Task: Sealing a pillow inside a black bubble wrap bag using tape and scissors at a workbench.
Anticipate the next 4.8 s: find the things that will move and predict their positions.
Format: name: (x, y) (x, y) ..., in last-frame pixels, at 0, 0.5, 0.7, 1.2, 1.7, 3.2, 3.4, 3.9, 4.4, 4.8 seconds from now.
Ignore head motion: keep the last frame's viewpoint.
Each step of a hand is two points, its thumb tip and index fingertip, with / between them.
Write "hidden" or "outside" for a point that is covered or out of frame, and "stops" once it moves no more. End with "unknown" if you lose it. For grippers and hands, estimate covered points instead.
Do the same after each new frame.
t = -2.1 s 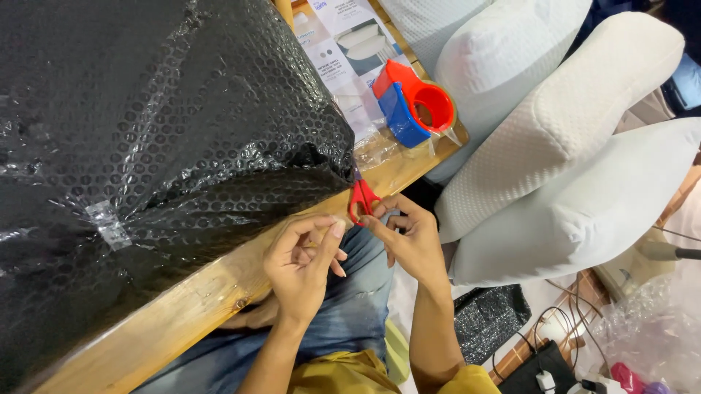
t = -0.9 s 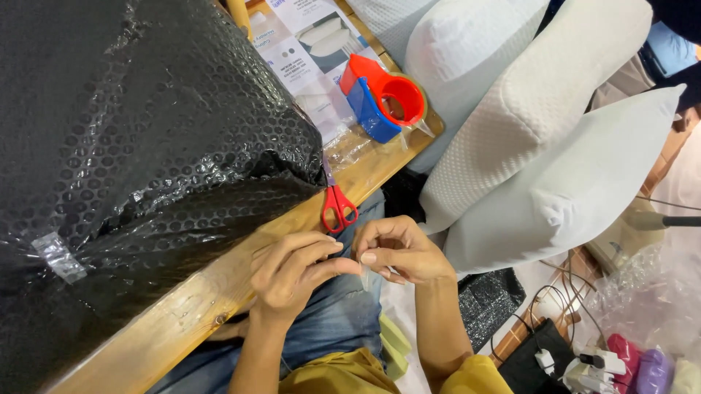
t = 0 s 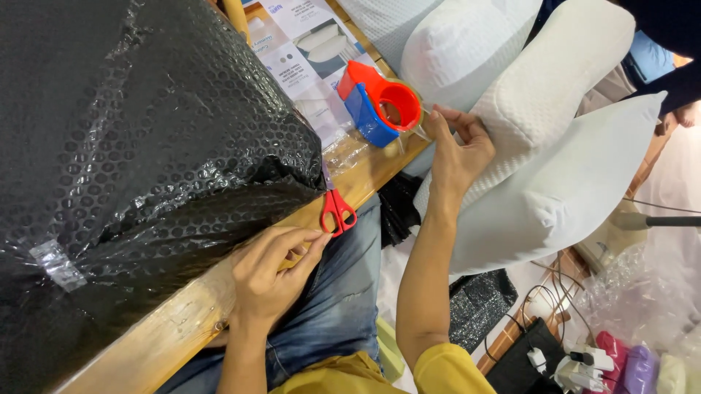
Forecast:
red-handled scissors: (333, 202) (333, 202) (333, 202) (333, 202) (333, 202) (333, 202) (333, 202) (341, 206) (431, 231) (414, 213)
left hand: (326, 235)/(315, 236) (324, 237)/(315, 237) (325, 236)/(316, 236) (325, 235)/(316, 235) (325, 234)/(315, 235) (324, 231)/(316, 232) (320, 233)/(315, 230) (339, 206)/(341, 196) (344, 191)/(332, 167) (351, 178)/(348, 168)
right hand: (435, 112)/(437, 114) (430, 107)/(437, 119) (429, 112)/(440, 121) (424, 109)/(436, 119) (420, 112)/(439, 122) (438, 143)/(438, 150) (364, 182)/(366, 187) (341, 225)/(353, 223) (435, 249)/(446, 244) (401, 226)/(404, 225)

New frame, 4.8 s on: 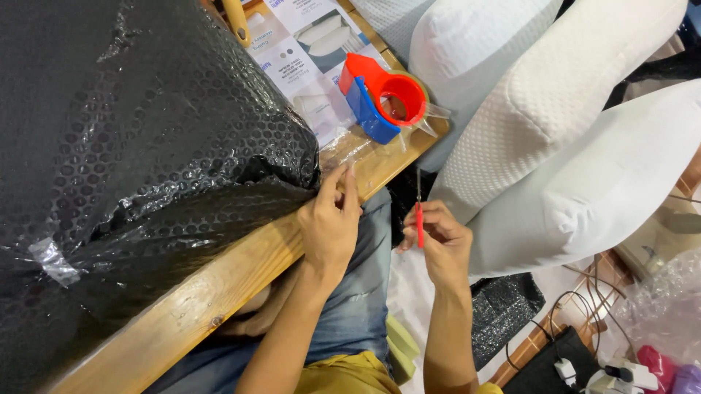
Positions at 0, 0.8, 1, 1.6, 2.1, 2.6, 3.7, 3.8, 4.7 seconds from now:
red-handled scissors: (419, 213) (409, 204) (412, 180) (362, 183) (350, 172) (359, 160) (365, 159) (364, 159) (352, 161)
left hand: (351, 177)/(349, 167) (349, 183)/(351, 189) (353, 184)/(349, 196) (347, 193)/(344, 198) (348, 196)/(348, 206) (346, 188)/(341, 177) (356, 185)/(352, 177) (357, 186)/(353, 176) (348, 182)/(349, 174)
right hand: (404, 227)/(408, 226) (392, 218)/(400, 224) (389, 192)/(404, 198) (356, 183)/(374, 188) (369, 177)/(371, 164) (373, 169)/(378, 154) (383, 166)/(389, 157) (378, 167)/(384, 156) (369, 167)/(371, 159)

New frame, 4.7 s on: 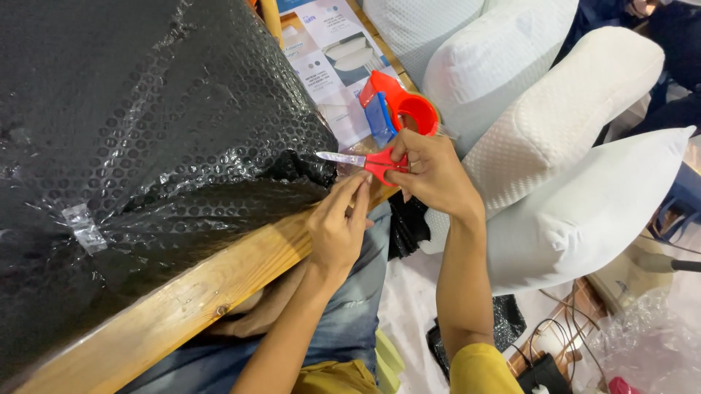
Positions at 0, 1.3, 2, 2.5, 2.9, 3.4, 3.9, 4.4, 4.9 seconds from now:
red-handled scissors: (375, 163) (378, 159) (411, 148) (397, 230) (389, 236) (405, 257) (372, 250) (366, 242) (363, 240)
red and blue tape dispenser: (396, 111) (396, 111) (396, 111) (402, 113) (405, 114) (401, 125) (397, 132) stops
left hand: (368, 182)/(370, 176) (379, 190)/(373, 188) (373, 188)/(365, 184) (372, 180)/(367, 175) (378, 183)/(370, 180) (381, 208)/(374, 203) (354, 209)/(349, 207) stops
right hand: (388, 172)/(391, 163) (389, 169)/(398, 159) (413, 165)/(426, 152) (399, 250)/(397, 254) (399, 256)/(387, 261) (416, 281)/(397, 276) (388, 271)/(369, 273) (382, 265)/(362, 261) (373, 266)/(362, 258)

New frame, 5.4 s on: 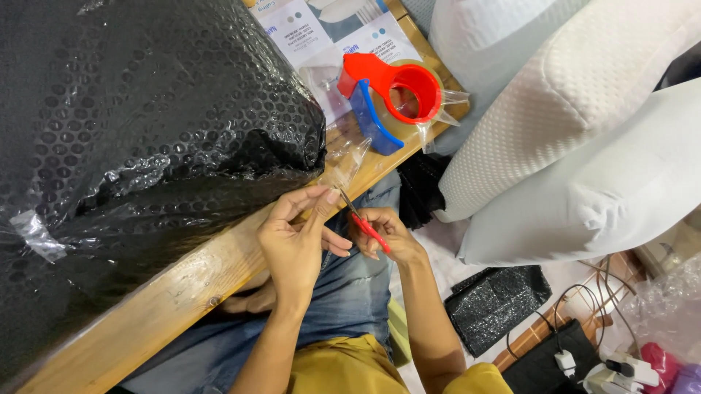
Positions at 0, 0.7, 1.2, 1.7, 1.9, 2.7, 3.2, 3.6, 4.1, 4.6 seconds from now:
red-handled scissors: (360, 222) (361, 222) (362, 224) (359, 219) (358, 218) (357, 218) (344, 240) (357, 223) (331, 184) (326, 187)
small piece of clear tape: hidden hidden hidden hidden hidden (340, 202) (302, 233) (302, 246) (291, 246) (324, 265)
left hand: (334, 191)/(329, 191) (335, 190)/(329, 191) (336, 191)/(330, 192) (339, 195)/(331, 193) (339, 196)/(331, 193) (337, 201)/(331, 198) (296, 237)/(285, 236) (299, 249)/(285, 242) (286, 248)/(275, 240) (307, 269)/(287, 250)
right hand: (367, 246)/(364, 237) (356, 242)/(366, 241) (365, 251)/(365, 240) (368, 245)/(363, 239) (364, 242)/(361, 238) (359, 238)/(365, 239) (347, 253)/(369, 256) (370, 235)/(401, 248) (337, 200)/(356, 222) (345, 242)/(315, 247)

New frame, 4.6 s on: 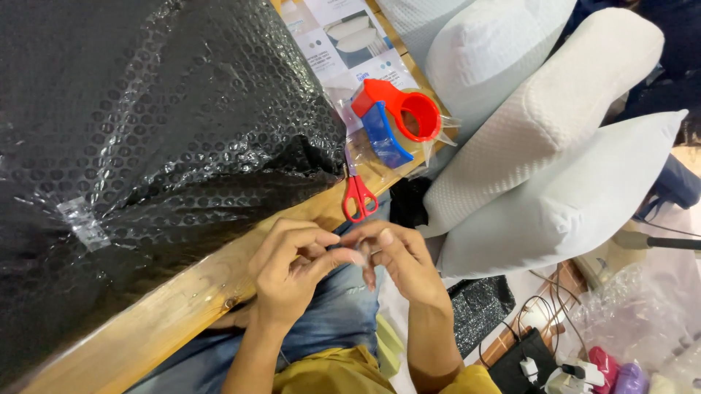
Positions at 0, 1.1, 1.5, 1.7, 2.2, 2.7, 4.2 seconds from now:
small piece of clear tape: (363, 254) (443, 108) (446, 98) (447, 100) (444, 104) stops
left hand: (351, 255)/(333, 239) (335, 242)/(315, 237) (328, 239)/(312, 234) stops
right hand: (382, 233)/(346, 242) (444, 101)/(462, 108) (449, 91)/(459, 94) (453, 97)/(462, 97) (445, 98)/(457, 100) (444, 99)/(459, 102) (439, 104)/(463, 102)

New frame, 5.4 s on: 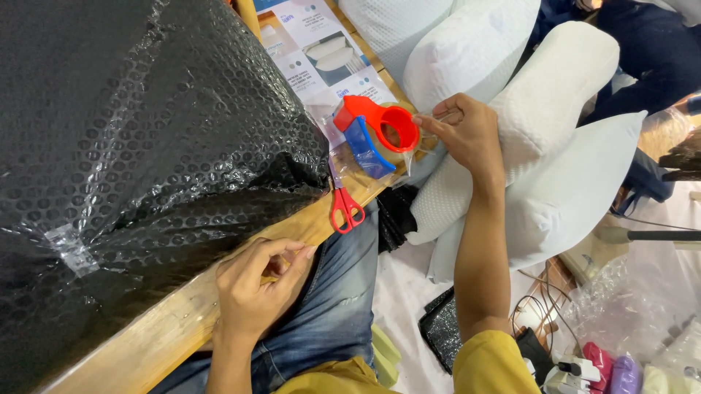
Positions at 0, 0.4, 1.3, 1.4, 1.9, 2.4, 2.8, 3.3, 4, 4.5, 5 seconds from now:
left hand: (310, 253)/(298, 248) (309, 252)/(297, 248) (309, 252)/(298, 249) (309, 253)/(298, 250) (331, 236)/(322, 236) (374, 224)/(371, 219) (368, 212)/(369, 209) (380, 207)/(373, 197) (369, 200)/(363, 195) (375, 202)/(362, 192) (357, 198)/(353, 197)
right hand: (416, 118)/(435, 117) (434, 103)/(436, 114) (439, 119)/(422, 116) (461, 120)/(439, 112) (349, 227)/(360, 215) (394, 197)/(403, 184) (389, 198)/(392, 196) (363, 213)/(365, 206) (339, 230)/(361, 204) (334, 235)/(360, 207) (337, 237)/(364, 203)

